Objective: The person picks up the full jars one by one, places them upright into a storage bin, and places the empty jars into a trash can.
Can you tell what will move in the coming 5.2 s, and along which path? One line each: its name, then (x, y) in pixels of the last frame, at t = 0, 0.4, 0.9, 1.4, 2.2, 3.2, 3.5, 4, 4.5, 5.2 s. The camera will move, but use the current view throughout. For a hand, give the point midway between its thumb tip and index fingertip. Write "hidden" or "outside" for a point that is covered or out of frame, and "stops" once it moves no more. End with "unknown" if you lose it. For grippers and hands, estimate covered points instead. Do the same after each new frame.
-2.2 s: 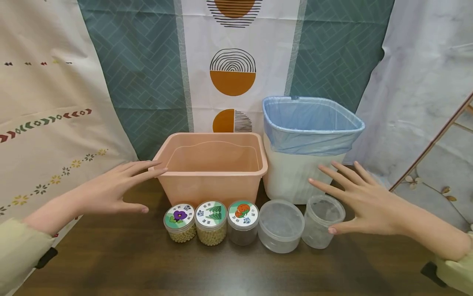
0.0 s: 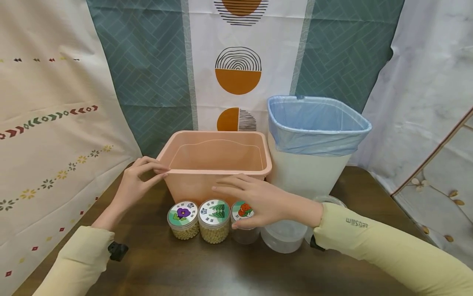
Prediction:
bean jar with green tree lid: (214, 221) (214, 221) (214, 221) (214, 222) (212, 169) (222, 144) (223, 150) (223, 153) (226, 169) (226, 169)
right hand: (219, 208) (201, 213) (206, 223) (205, 222) (206, 163) (217, 141) (217, 147) (217, 152) (215, 148) (210, 143)

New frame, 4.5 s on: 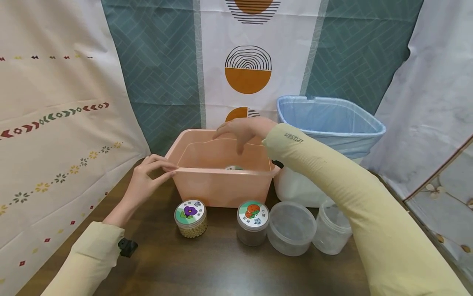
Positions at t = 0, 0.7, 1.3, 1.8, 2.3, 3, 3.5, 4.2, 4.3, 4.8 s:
bean jar with purple flower lid: (191, 219) (191, 219) (191, 219) (191, 219) (191, 219) (191, 219) (191, 220) (192, 218) (192, 216) (195, 188)
right hand: (223, 148) (218, 143) (207, 145) (190, 166) (180, 201) (181, 219) (185, 221) (185, 221) (185, 218) (187, 188)

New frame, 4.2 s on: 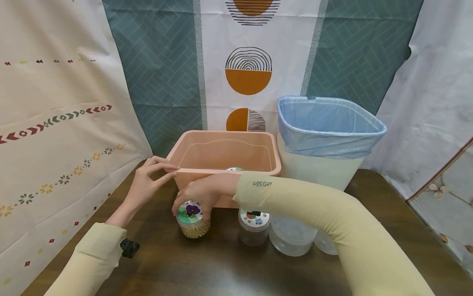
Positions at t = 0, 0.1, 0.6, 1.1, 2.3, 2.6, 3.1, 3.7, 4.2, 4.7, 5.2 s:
bean jar with purple flower lid: (193, 219) (193, 217) (195, 188) (205, 150) (237, 136) (239, 139) (241, 142) (252, 166) stops
right hand: (186, 221) (185, 218) (187, 189) (198, 147) (231, 132) (234, 136) (236, 138) (235, 140) (236, 134) (246, 119) (285, 110)

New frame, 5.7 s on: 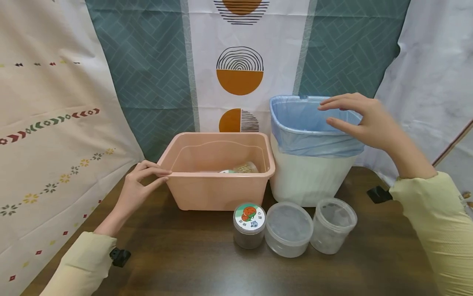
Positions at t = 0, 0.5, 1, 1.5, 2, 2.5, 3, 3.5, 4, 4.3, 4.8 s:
empty jar with tomato lid: (249, 226) (249, 226) (249, 226) (249, 226) (249, 226) (249, 226) (249, 226) (250, 226) (247, 223) (247, 215) (258, 186)
left hand: (164, 177) (165, 177) (165, 177) (166, 176) (189, 174) (223, 193) (251, 217) (254, 222) (251, 220) (251, 211) (260, 183)
right hand: (323, 116) (349, 127) (347, 133) stops

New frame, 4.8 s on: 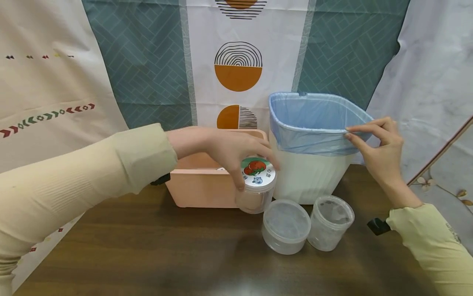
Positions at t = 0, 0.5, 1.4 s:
empty jar with tomato lid: (256, 184) (270, 135) (296, 80)
left hand: (259, 181) (272, 130) (299, 75)

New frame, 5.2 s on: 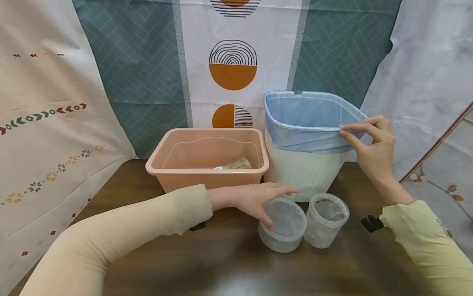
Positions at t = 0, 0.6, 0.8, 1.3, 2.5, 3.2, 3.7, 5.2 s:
wide clear plastic jar: (282, 224) (282, 224) (282, 225) (282, 226) (291, 197) (292, 165) (290, 156) (302, 86)
left hand: (286, 209) (290, 222) (290, 224) (290, 228) (302, 194) (303, 162) (303, 151) (312, 79)
right hand: (343, 129) (342, 129) (342, 129) (342, 129) (342, 129) (345, 129) (355, 130) (355, 131)

